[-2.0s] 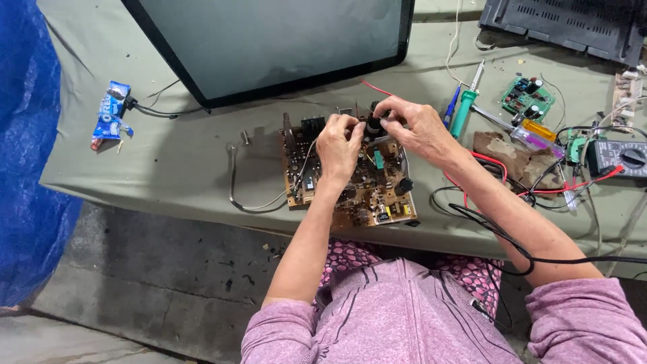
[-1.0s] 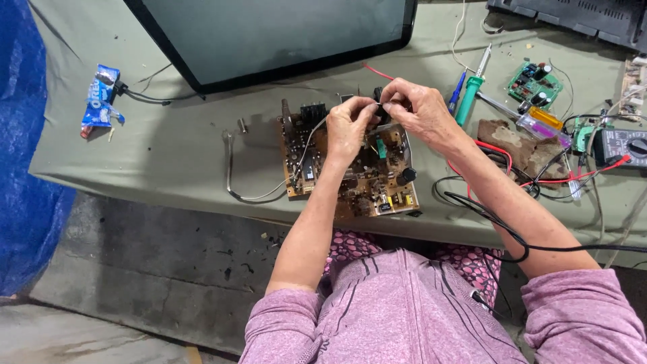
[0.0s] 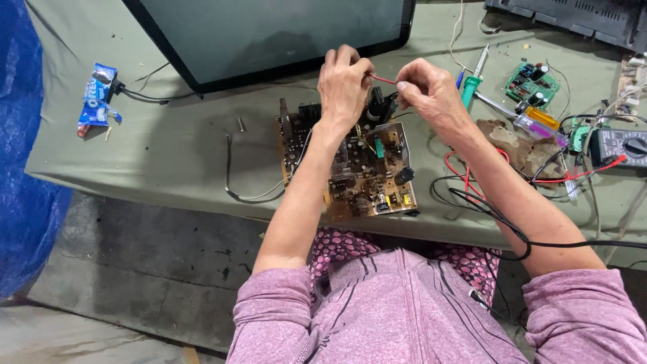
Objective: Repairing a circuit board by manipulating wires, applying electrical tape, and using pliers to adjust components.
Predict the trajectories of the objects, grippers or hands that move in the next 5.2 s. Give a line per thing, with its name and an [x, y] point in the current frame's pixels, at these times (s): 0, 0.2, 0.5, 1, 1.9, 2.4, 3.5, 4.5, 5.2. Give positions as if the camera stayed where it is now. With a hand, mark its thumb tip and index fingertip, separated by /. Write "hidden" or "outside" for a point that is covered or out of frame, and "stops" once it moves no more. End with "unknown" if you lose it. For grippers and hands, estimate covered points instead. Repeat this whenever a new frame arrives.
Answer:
grey wire: [265, 195] [265, 195] [265, 195] [265, 195] [265, 195] [265, 195] [265, 195] [243, 190] [261, 123]
thick red board wire: [382, 79] [385, 85] [392, 88] [373, 89] [369, 91] [379, 70] [382, 74] stops
thin dark board wire: [404, 113] [406, 112] [408, 112] [408, 113] [399, 124] [405, 121] [424, 107] [397, 114] [395, 107]
left hand: [365, 77]/[366, 70] [365, 86]/[367, 83] [377, 75]/[376, 75] [368, 71]/[369, 51] [313, 139]/[304, 133] [359, 165]/[340, 147] [302, 108]/[310, 97] [305, 127]/[302, 114] [257, 132]/[254, 131]
right hand: [400, 85]/[398, 85] [413, 77]/[408, 77] [423, 74]/[419, 73] [421, 81]/[414, 79] [395, 94]/[391, 98] [405, 73]/[399, 82] [431, 71]/[429, 77] [405, 82]/[400, 87] [399, 85]/[396, 88]

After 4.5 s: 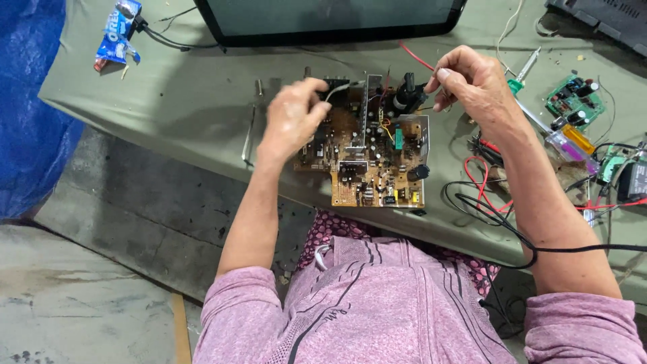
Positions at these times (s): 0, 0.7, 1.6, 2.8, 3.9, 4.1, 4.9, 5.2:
grey wire: [251, 157] [281, 90] [328, 156] [310, 160] [311, 110] [309, 106] [317, 123] [318, 127]
thin dark board wire: [427, 107] [426, 100] [406, 118] [409, 99] [398, 92] [395, 86] [402, 95] [401, 102]
left hand: [325, 103]/[326, 88] [275, 99]/[272, 97] [338, 111]/[336, 113] [300, 115]/[289, 112] [389, 82]/[396, 84] [384, 80]/[391, 81] [395, 90]/[397, 98] [399, 101]/[401, 109]
right hand: [443, 74]/[437, 78] [436, 75]/[432, 78] [410, 117]/[404, 122] [417, 99]/[410, 101] [400, 99]/[401, 81] [400, 93]/[396, 78] [407, 103]/[401, 91] [407, 106]/[403, 99]

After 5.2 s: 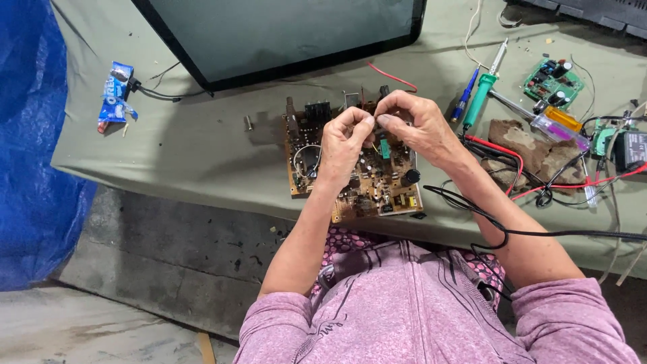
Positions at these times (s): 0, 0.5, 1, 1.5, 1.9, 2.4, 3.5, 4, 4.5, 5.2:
grey wire: [298, 158] [296, 156] [297, 155] [281, 154] [278, 152] [278, 161] [275, 159] [278, 159] [290, 157] [292, 158]
thin dark board wire: [376, 119] [371, 119] [395, 92] [364, 115] [363, 116] [400, 90] stops
left hand: [373, 119]/[376, 126] [367, 122]/[370, 134] [362, 114]/[367, 120] [360, 115]/[363, 121] [361, 109]/[362, 118] [353, 113]/[356, 123] [345, 113]/[349, 113] [346, 120]/[346, 123] [351, 120]/[353, 124] [352, 124]/[352, 124]
right hand: [382, 121]/[377, 116] [377, 120]/[376, 117] [365, 123]/[361, 118] [368, 113]/[365, 116] [365, 123]/[366, 118] [364, 116]/[366, 113] [358, 123]/[353, 118] [357, 120]/[354, 116] [360, 119]/[355, 114] [360, 123]/[356, 120]

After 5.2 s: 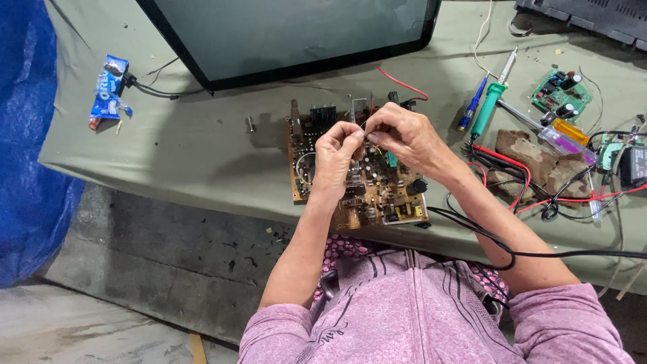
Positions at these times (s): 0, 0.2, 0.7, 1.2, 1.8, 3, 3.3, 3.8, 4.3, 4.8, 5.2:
grey wire: [298, 166] [298, 165] [296, 164] [296, 165] [296, 164] [304, 160] [301, 162] [300, 163] [302, 164] [308, 163] [313, 163]
thin dark board wire: [416, 99] [416, 99] [415, 99] [415, 99] [416, 99] [422, 98] [421, 100] [421, 101] [421, 101] [426, 98] [376, 141]
left hand: [362, 134]/[363, 133] [363, 131]/[360, 129] [363, 135]/[359, 131] [362, 137]/[356, 135] [361, 135]/[361, 130] [372, 136]/[374, 134] [373, 139]/[375, 138] [368, 141]/[372, 136] [366, 141]/[372, 136] stops
right hand: [371, 133]/[368, 130] [375, 128]/[372, 127] [373, 126]/[372, 124] [370, 129]/[369, 127] [370, 128]/[368, 126] [377, 132]/[380, 128] [379, 130]/[381, 129] [380, 135]/[376, 121] [380, 135]/[379, 129] [378, 146]/[373, 121] [375, 140]/[376, 134]

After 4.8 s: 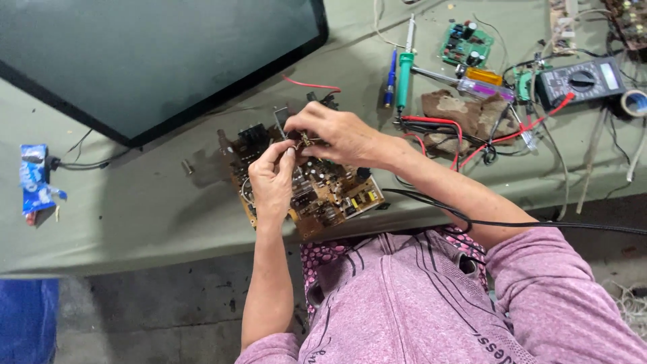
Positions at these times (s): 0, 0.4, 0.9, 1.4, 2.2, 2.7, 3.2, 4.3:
grey wire: [244, 190] [247, 189] [250, 187] [248, 185] [251, 186] stops
thin dark board wire: [330, 93] [302, 147] [303, 151] [304, 153] [312, 151] [314, 155] [338, 143] [333, 140]
left hand: [289, 151]/[296, 144] [293, 153]/[297, 149] [295, 151]/[301, 151] [296, 157]/[298, 150] [304, 156]/[307, 153] [307, 155]/[310, 155] [314, 153]/[316, 154] [297, 154]/[301, 158]
right hand: [304, 151]/[288, 130] [301, 146]/[299, 141] [303, 149]/[304, 145] [302, 149]/[303, 147] [307, 150]/[311, 147] [311, 154]/[315, 149] [355, 127]/[349, 115] [632, 97]/outside

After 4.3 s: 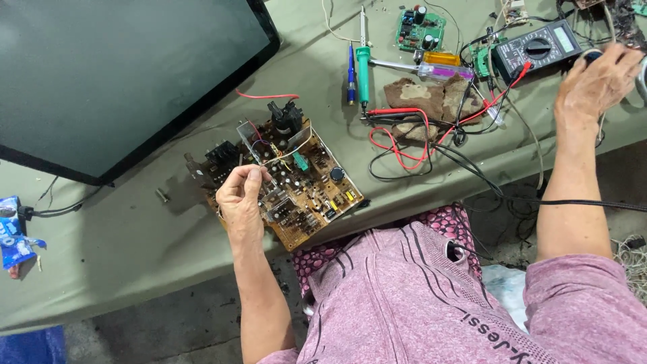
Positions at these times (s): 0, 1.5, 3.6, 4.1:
black electrical tape roll: [591, 56] [589, 65] [487, 6] [297, 138]
black digital multimeter: [536, 51] [506, 60] [485, 75] [485, 75]
grey wire: [220, 210] [216, 210] [206, 216] [207, 216]
thin dark board wire: [293, 150] [293, 152] [284, 154] [280, 156]
right hand: [588, 57]/[611, 48] [490, 68]/[528, 15] outside [313, 104]/[286, 120]

